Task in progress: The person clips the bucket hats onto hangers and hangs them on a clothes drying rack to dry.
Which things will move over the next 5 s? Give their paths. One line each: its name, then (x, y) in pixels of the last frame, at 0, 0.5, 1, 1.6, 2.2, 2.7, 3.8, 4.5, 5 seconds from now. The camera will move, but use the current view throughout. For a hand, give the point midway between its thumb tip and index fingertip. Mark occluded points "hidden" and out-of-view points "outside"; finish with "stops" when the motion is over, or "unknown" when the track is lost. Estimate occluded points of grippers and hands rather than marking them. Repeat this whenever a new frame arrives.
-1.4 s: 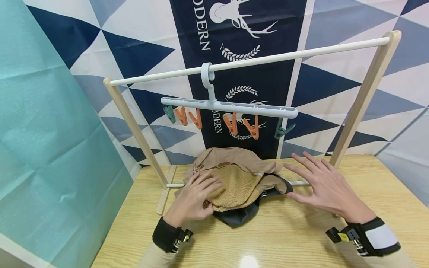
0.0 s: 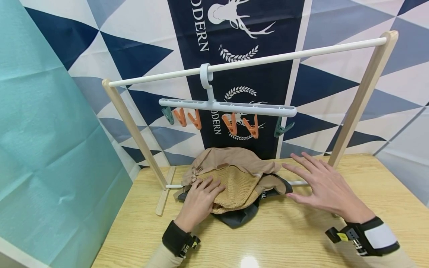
tan woven bucket hat with beige fabric brim: (232, 177) (233, 177) (232, 175) (232, 172) (232, 169) (231, 166) (233, 164) (232, 167) (230, 170)
left hand: (227, 192) (226, 191) (225, 187) (219, 177) (215, 172) (211, 169) (209, 160) (209, 150) (205, 149)

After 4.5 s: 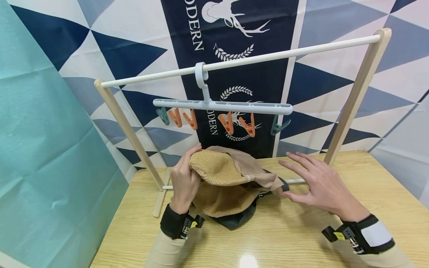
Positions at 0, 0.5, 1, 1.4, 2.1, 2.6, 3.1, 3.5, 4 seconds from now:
tan woven bucket hat with beige fabric brim: (229, 167) (227, 170) (223, 173) (222, 173) (221, 171) (221, 170) (223, 170) (226, 172) (230, 174)
left hand: (205, 150) (202, 150) (196, 149) (195, 149) (191, 148) (190, 149) (192, 150) (196, 151) (201, 152)
right hand: (287, 177) (287, 177) (289, 174) (297, 173) (315, 162) (307, 170) (298, 177) (297, 178) (295, 179)

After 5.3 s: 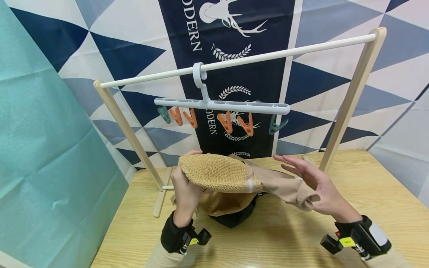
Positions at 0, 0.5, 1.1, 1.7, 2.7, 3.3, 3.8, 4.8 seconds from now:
tan woven bucket hat with beige fabric brim: (240, 176) (247, 179) (248, 181) (251, 182) (260, 177) (274, 168) (287, 161) (306, 149)
left hand: (208, 155) (215, 158) (219, 159) (223, 160) (217, 161) (223, 164) (225, 165) (220, 160)
right hand: (292, 178) (290, 181) (288, 187) (309, 196) unknown

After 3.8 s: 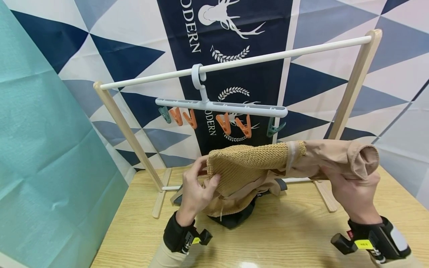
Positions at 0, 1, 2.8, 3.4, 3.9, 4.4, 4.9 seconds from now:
tan woven bucket hat with beige fabric brim: (285, 162) (304, 149) (279, 160) (268, 169) (262, 175) (259, 181) (260, 187)
left hand: (224, 165) (219, 160) (220, 161) (223, 164) (233, 171) (243, 178) (250, 184)
right hand: (333, 158) (353, 146) (325, 164) (308, 175) (302, 181) (296, 189) (290, 197)

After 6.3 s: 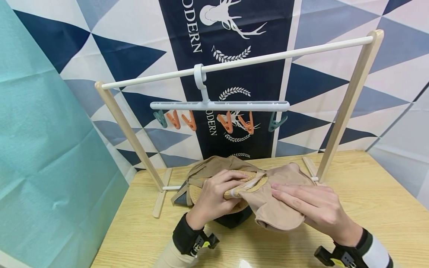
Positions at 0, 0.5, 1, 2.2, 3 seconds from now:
tan woven bucket hat with beige fabric brim: (263, 192) (262, 192) (261, 192) (252, 186) (240, 184)
left hand: (255, 189) (253, 188) (253, 185) (239, 173) (229, 172)
right hand: (286, 202) (285, 202) (283, 200) (298, 174) (302, 171)

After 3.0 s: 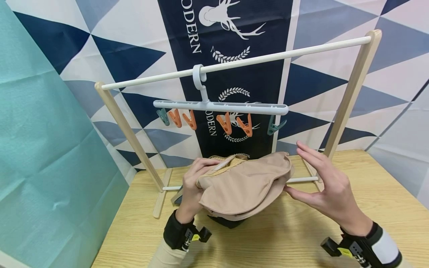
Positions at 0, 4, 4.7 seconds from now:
tan woven bucket hat with beige fabric brim: (240, 184) (244, 203) (265, 184)
left hand: (229, 172) (235, 181) (234, 180)
right hand: (301, 171) (305, 193) (323, 173)

